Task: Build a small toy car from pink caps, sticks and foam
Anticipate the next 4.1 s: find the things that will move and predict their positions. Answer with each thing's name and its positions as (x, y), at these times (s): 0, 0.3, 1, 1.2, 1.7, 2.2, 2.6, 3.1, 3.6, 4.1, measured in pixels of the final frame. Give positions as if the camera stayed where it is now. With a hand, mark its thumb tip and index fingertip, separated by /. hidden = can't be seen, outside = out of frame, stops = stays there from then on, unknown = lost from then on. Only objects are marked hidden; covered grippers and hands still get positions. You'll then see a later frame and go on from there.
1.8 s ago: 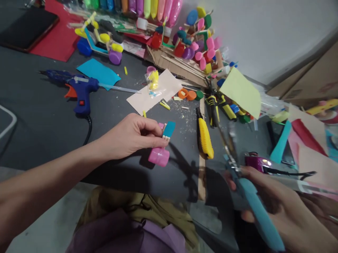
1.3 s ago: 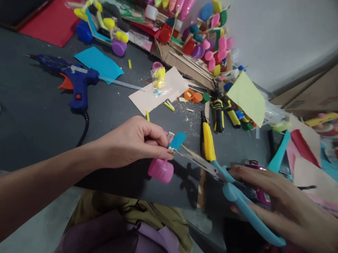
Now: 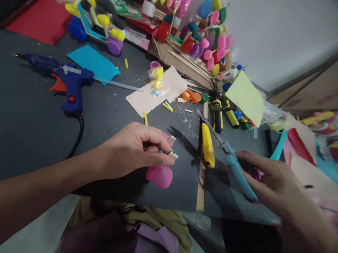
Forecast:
toy car with pink cap wheels: (163, 160) (166, 149) (168, 150) (169, 149) (162, 143) (158, 140) (166, 133) (166, 133) (172, 129) (173, 130)
light blue scissors: (229, 155) (234, 147) (225, 145) (229, 146) stops
left hand: (174, 159)/(167, 164) (171, 154)/(175, 159) (170, 156)/(168, 158) (173, 167)/(166, 152) (161, 149)/(158, 153) (153, 154)/(160, 131) (162, 132)/(166, 121) (161, 128)/(168, 123) (153, 124)/(164, 111) (152, 129)/(156, 116)
right hand: (226, 165)/(227, 165) (234, 153)/(237, 160) (236, 154)/(240, 158) (246, 156)/(243, 151) (195, 145)/(192, 139) (170, 143)/(170, 133) (175, 143)/(178, 138) (175, 144)/(178, 138) (180, 142)/(190, 125) (207, 135)/(204, 132)

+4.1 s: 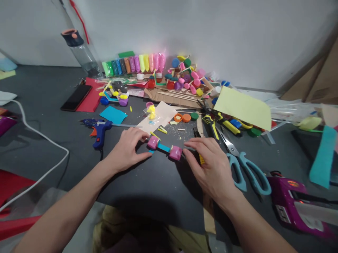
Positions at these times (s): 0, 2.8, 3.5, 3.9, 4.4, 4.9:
long wooden stick: hidden hidden hidden hidden (162, 99) (192, 152)
left hand: (148, 150)/(149, 140) (159, 108)/(162, 105) unknown

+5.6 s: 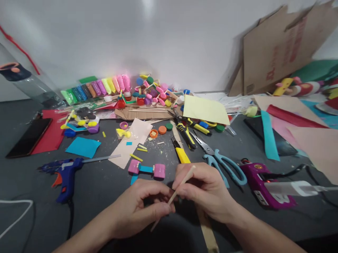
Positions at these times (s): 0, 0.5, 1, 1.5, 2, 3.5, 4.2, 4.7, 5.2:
long wooden stick: (173, 197) (182, 178) (175, 174) (172, 175) (186, 202) (169, 202) (174, 199) (183, 199) (173, 191)
blue hot glue gun: (67, 171) (67, 171) (67, 163) (64, 159) (66, 161) stops
left hand: (170, 205)/(174, 210) (106, 185)/(101, 187) (64, 193)/(53, 191) (62, 179)/(52, 179) (184, 191)/(180, 195) (175, 186)/(176, 198) (174, 193)/(177, 205) (185, 200)/(185, 210) (179, 187)/(177, 203)
right hand: (173, 187)/(174, 196) (184, 153)/(188, 161) (175, 151)/(183, 165) (173, 156)/(181, 167) (173, 162)/(180, 172) (169, 172)/(179, 183) (176, 185)/(180, 192) (186, 162)/(186, 176) (173, 166)/(176, 180)

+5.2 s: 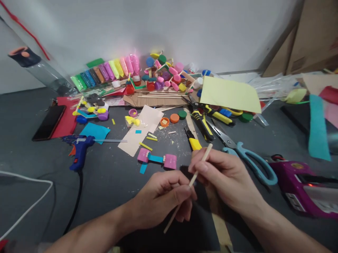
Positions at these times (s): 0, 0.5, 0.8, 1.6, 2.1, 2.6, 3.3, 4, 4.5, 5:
light blue scissors: (235, 147) (235, 147) (235, 147) (235, 147) (235, 147) (233, 148) (237, 149) (226, 189) hidden hidden
long wooden stick: (189, 188) (178, 191) (176, 194) (174, 198) (169, 197) (168, 187) (171, 188) (171, 184) (172, 182) (174, 184)
left hand: (196, 183)/(192, 199) (188, 175)/(186, 186) (184, 173)/(186, 186) (187, 178)/(186, 189) (188, 172)/(184, 181) (183, 169)/(180, 177) (184, 171)/(181, 180) (180, 170)/(180, 176) (182, 173)/(182, 181) (182, 172)/(180, 183)
right hand: (191, 160)/(192, 175) (184, 159)/(191, 176) (190, 156)/(193, 165) (207, 155)/(206, 160) (186, 158)/(186, 164) (228, 158)/(234, 153) (242, 162)/(250, 168) (232, 219)/(238, 209) unknown

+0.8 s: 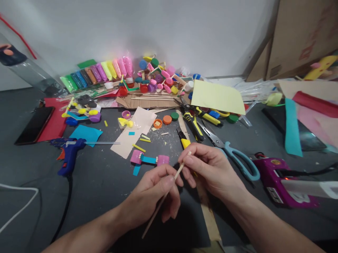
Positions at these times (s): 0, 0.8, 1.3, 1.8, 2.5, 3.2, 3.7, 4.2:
light blue scissors: (223, 146) (223, 146) (223, 146) (221, 147) (225, 148) (214, 186) hidden hidden
long wooden stick: (167, 193) (166, 197) (161, 196) (159, 187) (163, 187) (162, 183) (164, 182) (166, 183)
left hand: (175, 172)/(177, 185) (177, 177)/(177, 188) (178, 171)/(175, 180) (174, 168)/(171, 177) (175, 171)/(172, 179) (171, 169)/(171, 175) (173, 172)/(173, 180) (173, 171)/(172, 182)
right hand: (180, 155)/(183, 164) (195, 154)/(195, 159) (175, 158)/(176, 163) (216, 157)/(222, 151) (229, 160)/(236, 165) (218, 214)/(225, 204) unknown

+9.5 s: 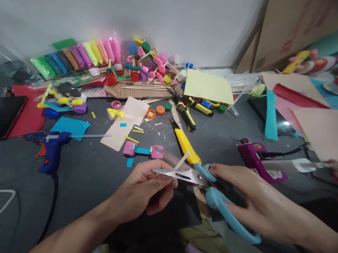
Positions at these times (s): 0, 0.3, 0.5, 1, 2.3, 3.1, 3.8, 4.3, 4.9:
light blue scissors: (204, 181) (206, 183) (204, 181) (219, 141) (222, 138) (222, 138) (222, 138) hidden hidden
long wooden stick: (163, 182) (163, 183) (163, 183) (158, 179) (130, 175) (95, 136) (103, 145) stops
short wooden stick piece: hidden hidden hidden hidden hidden (189, 134) (167, 154) (140, 146) (151, 155)
yellow and black pliers: (183, 111) (183, 111) (183, 111) (183, 111) (183, 111) (183, 111) (183, 111) (183, 111) (187, 104)
left hand: (176, 171)/(173, 186) (175, 169)/(173, 186) (173, 170)/(173, 187) (170, 172)/(171, 186) (148, 164)/(157, 158) (119, 119)/(122, 122) (173, 156)/(170, 159) (141, 146)/(145, 149) (147, 158)/(154, 161)
right hand: (207, 194)/(209, 189) (207, 197)/(211, 192) (206, 196)/(205, 187) (222, 151)/(229, 158) (176, 160)/(172, 168) (193, 135)/(186, 139) (183, 141)/(189, 139) (196, 129)/(200, 131) (193, 110)/(194, 111)

